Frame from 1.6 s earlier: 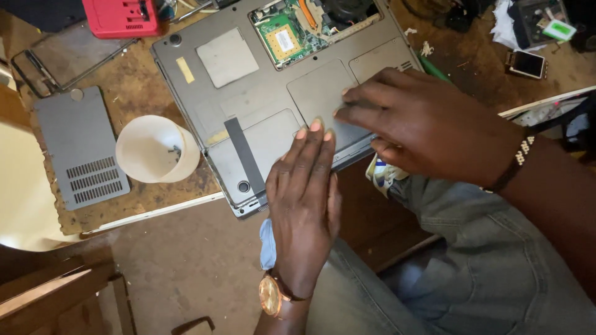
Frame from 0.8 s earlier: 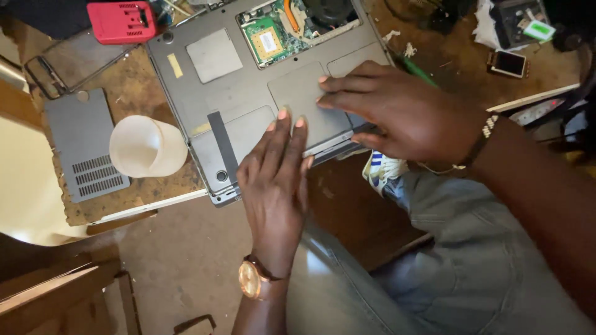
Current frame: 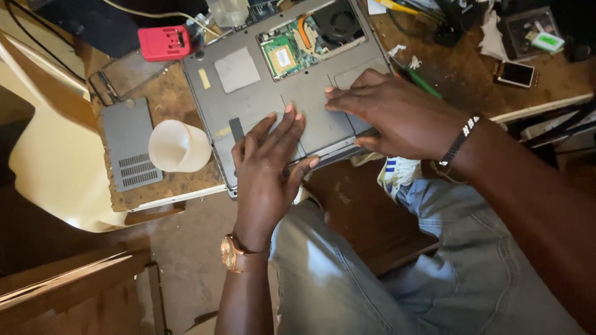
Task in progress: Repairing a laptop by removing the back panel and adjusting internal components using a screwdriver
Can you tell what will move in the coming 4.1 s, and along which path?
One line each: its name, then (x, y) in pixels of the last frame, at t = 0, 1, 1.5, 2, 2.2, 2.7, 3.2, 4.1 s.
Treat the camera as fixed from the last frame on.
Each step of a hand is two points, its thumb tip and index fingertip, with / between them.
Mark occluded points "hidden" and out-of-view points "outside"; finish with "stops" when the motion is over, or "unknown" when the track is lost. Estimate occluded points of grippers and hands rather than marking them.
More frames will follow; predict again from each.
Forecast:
left hand: (318, 159)/(303, 117) (306, 157)/(304, 119) (316, 159)/(304, 120) (317, 158)/(306, 118) (320, 159)/(306, 117) (321, 150)/(309, 113) (321, 153)/(311, 114) (322, 148)/(263, 93)
right hand: (361, 145)/(328, 103) (355, 149)/(324, 112) (352, 148)/(325, 102) (356, 128)/(330, 99) (353, 129)/(331, 98) (353, 139)/(331, 96) (352, 145)/(326, 103) (342, 152)/(317, 97)

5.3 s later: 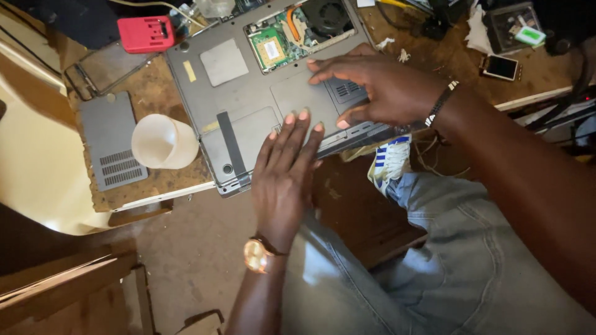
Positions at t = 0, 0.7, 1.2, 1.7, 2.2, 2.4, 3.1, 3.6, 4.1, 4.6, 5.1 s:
green-handled screwdriver: (410, 79) (410, 79) (410, 79) (419, 67) (328, 116) (314, 125) (334, 113) (339, 115) hidden hidden hidden
left hand: (319, 154)/(321, 125) (326, 159)/(319, 130) (306, 158)/(328, 130) (318, 157)/(312, 127) (315, 155)/(293, 131) (318, 154)/(294, 127) (311, 156)/(293, 131) (310, 154)/(298, 124) (313, 155)/(315, 130) (313, 160)/(314, 131) (315, 152)/(315, 130)
right hand: (341, 126)/(312, 81) (341, 125)/(312, 79) outside (428, 80)/(435, 76) (323, 126)/(321, 128) (307, 144)/(302, 131) (324, 129)/(330, 127) (328, 132)/(336, 124) (333, 149)/(298, 111) (331, 126)/(350, 113) (339, 122)/(348, 121)

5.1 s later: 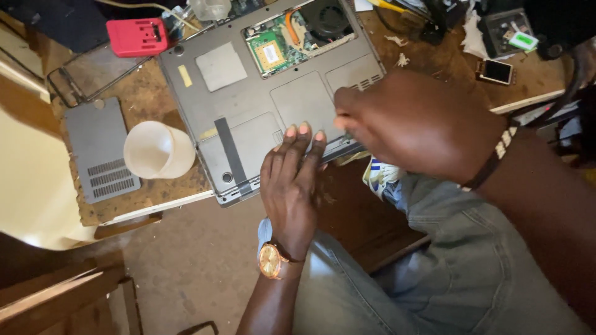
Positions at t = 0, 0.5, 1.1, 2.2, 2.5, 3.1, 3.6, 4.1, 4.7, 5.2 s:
green-handled screwdriver: hidden hidden (345, 140) (325, 148) (319, 150) hidden hidden (317, 148) (322, 138) (325, 136)
left hand: (320, 157)/(320, 135) (315, 160)/(319, 136) (316, 159)/(293, 131) (318, 163)/(300, 133) (322, 164)/(308, 141) (306, 174)/(306, 167) (312, 168)/(287, 143) (301, 174)/(304, 173) (301, 174)/(308, 163) (298, 174)/(306, 168)
right hand: (347, 126)/(355, 125) (334, 121)/(346, 121) (340, 152)/(326, 129) (324, 158)/(312, 138) (324, 157)/(305, 137) (323, 165)/(292, 156) (317, 157)/(299, 147) (333, 160)/(296, 147) (313, 148)/(302, 127) (309, 142)/(312, 141)

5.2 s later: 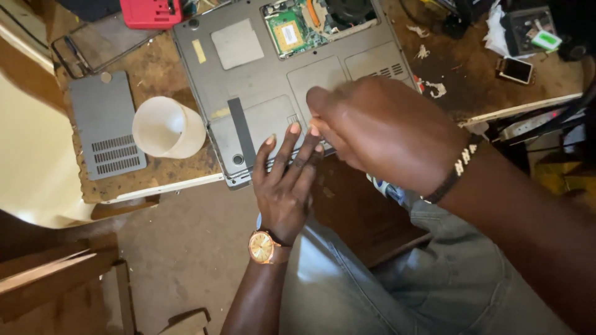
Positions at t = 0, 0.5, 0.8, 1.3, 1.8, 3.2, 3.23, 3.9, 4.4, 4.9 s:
green-handled screwdriver: (344, 122) (348, 121) (350, 120) hidden hidden (394, 113) (391, 115) (383, 113) hidden hidden
left hand: (313, 160)/(320, 155) (311, 162)/(320, 152) (315, 158)/(322, 153) (305, 165)/(318, 156) (301, 173)/(322, 154) (350, 146)/(347, 111) (345, 150)/(348, 111) (342, 143)/(347, 113) (347, 142)/(350, 108) (335, 143)/(348, 107)
right hand: (328, 127)/(332, 126) (347, 136)/(349, 148) (332, 132)/(324, 125) (346, 146)/(307, 145) (335, 141)/(318, 138) (391, 125)/(390, 121) (389, 126)/(390, 120) (378, 123)/(380, 111) (383, 120)/(368, 107) (390, 127)/(362, 115)

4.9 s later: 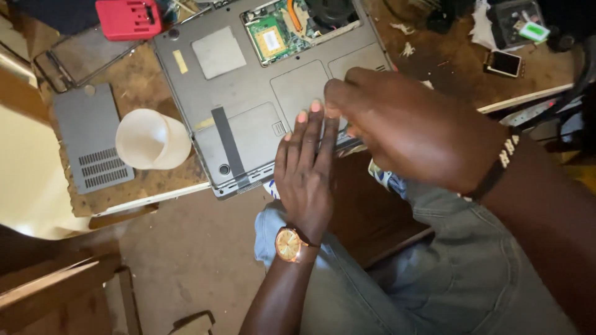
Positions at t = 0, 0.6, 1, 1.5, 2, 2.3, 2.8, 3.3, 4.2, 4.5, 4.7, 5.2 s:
green-handled screwdriver: hidden hidden hidden hidden hidden hidden (444, 60) (429, 72) (474, 109) hidden hidden hidden
left hand: (322, 148)/(332, 112) (326, 156)/(334, 125) (332, 145)/(333, 116) (324, 154)/(334, 120) (323, 155)/(334, 118) (341, 153)/(332, 117) (349, 150)/(305, 110) (355, 158)/(349, 122) (400, 194)/(370, 209) (393, 193)/(365, 209) (383, 190)/(361, 203) (287, 181)/(278, 208)
right hand: (372, 133)/(344, 122) (364, 132)/(327, 131) (351, 123)/(340, 111) (355, 126)/(339, 116) (344, 111)/(353, 108) (344, 138)/(322, 122) (419, 61)/(407, 52) (408, 73)/(395, 63) (453, 44)/(448, 24) (455, 72)/(424, 47) (420, 75)/(409, 49) (418, 91)/(415, 74)

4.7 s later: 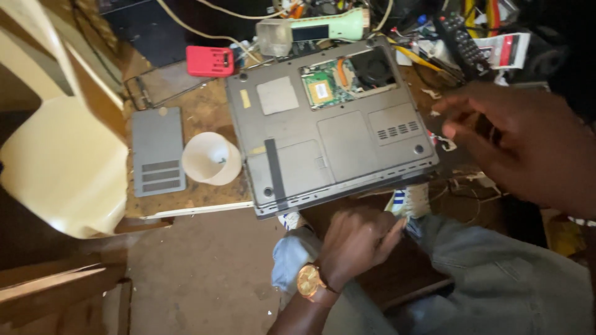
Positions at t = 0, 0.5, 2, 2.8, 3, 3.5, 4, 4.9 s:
grey laptop: (328, 121) (328, 121) (328, 121) (328, 121) (328, 121) (328, 121) (331, 121) (381, 149)
white plastic cup: (211, 158) (211, 158) (211, 158) (190, 104) (176, 87) (172, 84) stops
left hand: (405, 224)/(382, 234) (329, 199)/(314, 223) (232, 190)/(190, 203) (221, 115)/(143, 78) (201, 89)/(133, 57) (193, 101)/(121, 75) (259, 197)/(278, 211) (374, 258)/(390, 276)
right hand: (447, 129)/(438, 107) (440, 142)/(438, 128) (440, 124)/(434, 98) (445, 136)/(438, 114) (449, 138)/(440, 107) (446, 139)/(434, 108) (450, 144)/(438, 107) (431, 187)/(436, 169)

